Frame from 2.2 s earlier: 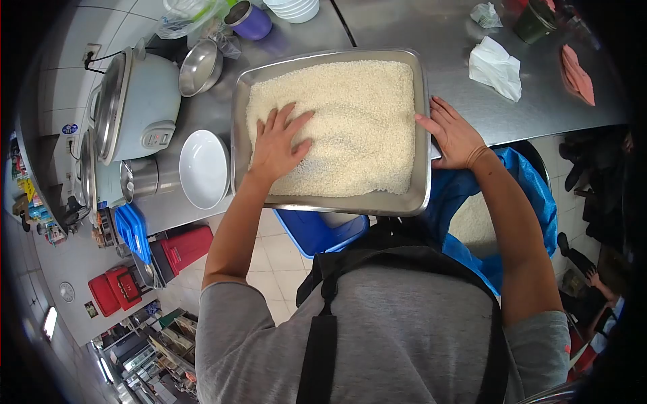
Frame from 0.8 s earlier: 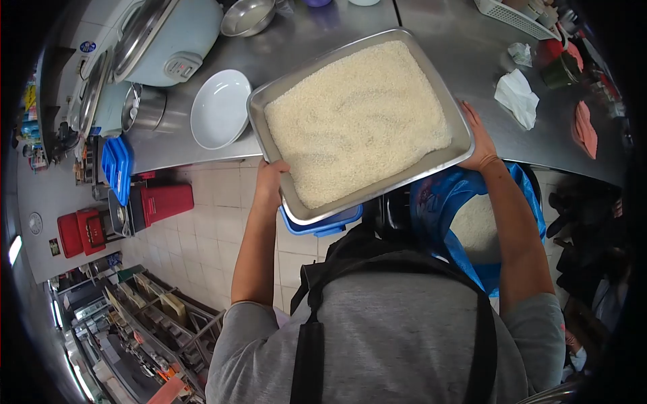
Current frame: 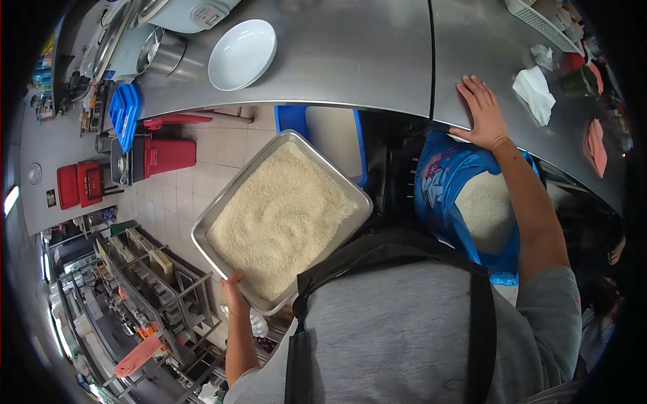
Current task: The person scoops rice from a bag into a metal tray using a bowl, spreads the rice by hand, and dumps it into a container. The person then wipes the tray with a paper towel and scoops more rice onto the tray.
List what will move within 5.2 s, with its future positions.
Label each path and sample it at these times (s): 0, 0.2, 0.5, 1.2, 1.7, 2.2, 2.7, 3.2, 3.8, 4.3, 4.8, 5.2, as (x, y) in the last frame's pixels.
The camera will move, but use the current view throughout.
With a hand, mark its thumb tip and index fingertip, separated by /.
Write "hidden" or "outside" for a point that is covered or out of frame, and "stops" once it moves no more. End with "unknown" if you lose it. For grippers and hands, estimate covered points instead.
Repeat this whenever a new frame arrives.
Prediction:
rectangular metal tray: (281, 219) (278, 205) (278, 165) (300, 150) (286, 158) (314, 169) (250, 209) (369, 109) (488, 92) stops
large white bowl: (243, 55) (243, 55) (243, 55) (243, 55) (243, 55) (243, 55) (243, 55) (243, 55) (243, 55) (239, 57) (180, 64) (441, 80)
left hand: (238, 275)/(234, 271) (246, 253)/(242, 249) (256, 192)/(246, 185) (270, 168)/(262, 154) (251, 192)/(242, 174) (264, 201)/(265, 182) (199, 259)/(192, 244) (280, 144)/(282, 133) (273, 46)/(260, 32) (225, 79)/(226, 84) (187, 97)/(189, 91) (403, 62)/(402, 34)

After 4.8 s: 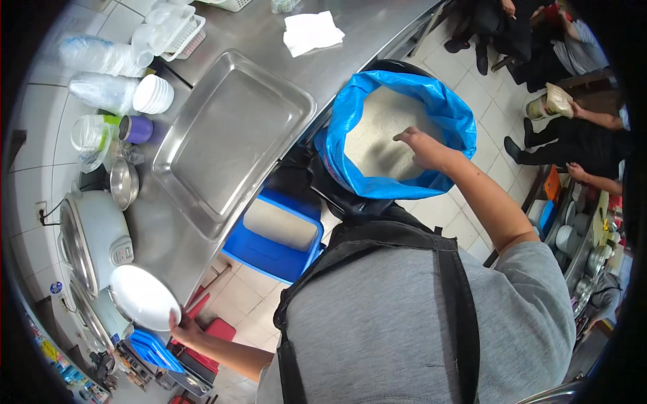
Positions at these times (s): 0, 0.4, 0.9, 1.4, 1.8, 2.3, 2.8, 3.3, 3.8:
large white bowl: (145, 298) (243, 146) (401, 110) (377, 141) (385, 138) (381, 142) (365, 138) (210, 153) (192, 156)
left hand: (169, 311)/(167, 306) (201, 191)/(183, 178) (377, 118)/(393, 99) (353, 133)/(342, 128) (360, 122)/(351, 126) (351, 133)/(345, 133) (330, 141)/(326, 140) (180, 177)/(184, 174) (160, 170)/(157, 170)
right hand: (421, 152)/(397, 142) (429, 166)/(418, 163) (450, 190)/(448, 176) (456, 170)/(451, 164) (456, 167)/(450, 163) (456, 148)/(452, 146) (457, 145)/(456, 142) (433, 149)/(427, 149) (426, 153)/(421, 150)

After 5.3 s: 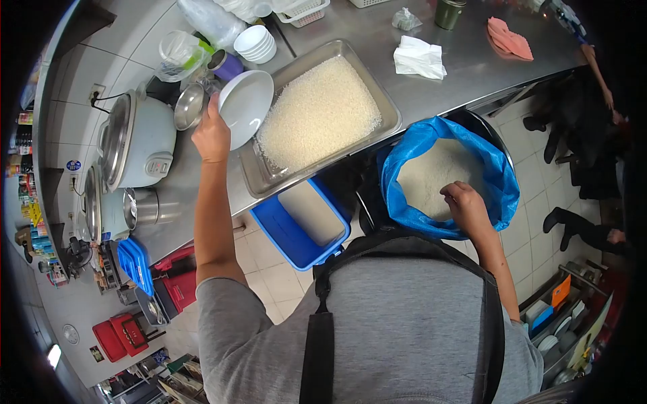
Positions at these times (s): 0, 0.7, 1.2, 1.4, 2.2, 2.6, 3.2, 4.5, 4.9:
large white bowl: (244, 109) (248, 113) (241, 113) (229, 122) (215, 163) (197, 195) (200, 182) stops
blue bag of rice: (448, 178) (444, 181) (444, 181) (444, 181) (444, 181) (444, 181) (444, 181) (438, 189) (431, 189)
left hand: (211, 113)/(212, 93) (199, 127)/(187, 114) (198, 137)/(186, 128) (192, 150)/(183, 145) (194, 190)/(188, 188) (197, 216)/(198, 215) (369, 196)/(352, 164) (380, 177)/(389, 180) (377, 175)/(386, 176)
right hand: (449, 200)/(445, 195) (300, 137)/(275, 97) (295, 156)/(273, 125) (313, 154)/(296, 120) (282, 97)/(277, 96) (454, 128)/(452, 109) (483, 224)/(478, 224) (509, 204)/(513, 177) (453, 144)/(450, 138)

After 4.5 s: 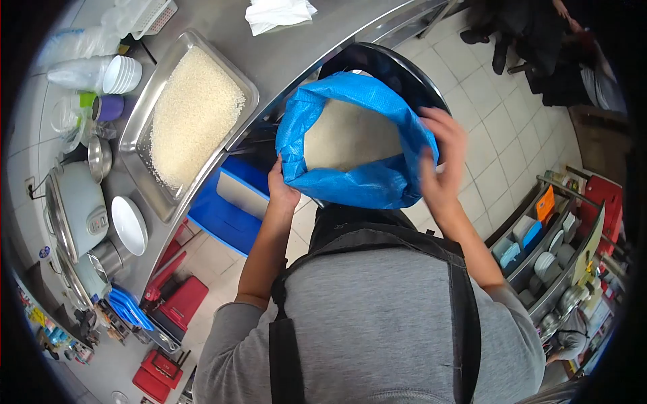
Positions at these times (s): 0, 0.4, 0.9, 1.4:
left hand: (278, 154)/(289, 153) (271, 155)/(281, 152) (277, 166)/(279, 160) (379, 109)/(389, 82)
right hand: (430, 156)/(423, 120) (348, 90)/(343, 82) (350, 75)/(353, 70) (400, 165)/(420, 141)

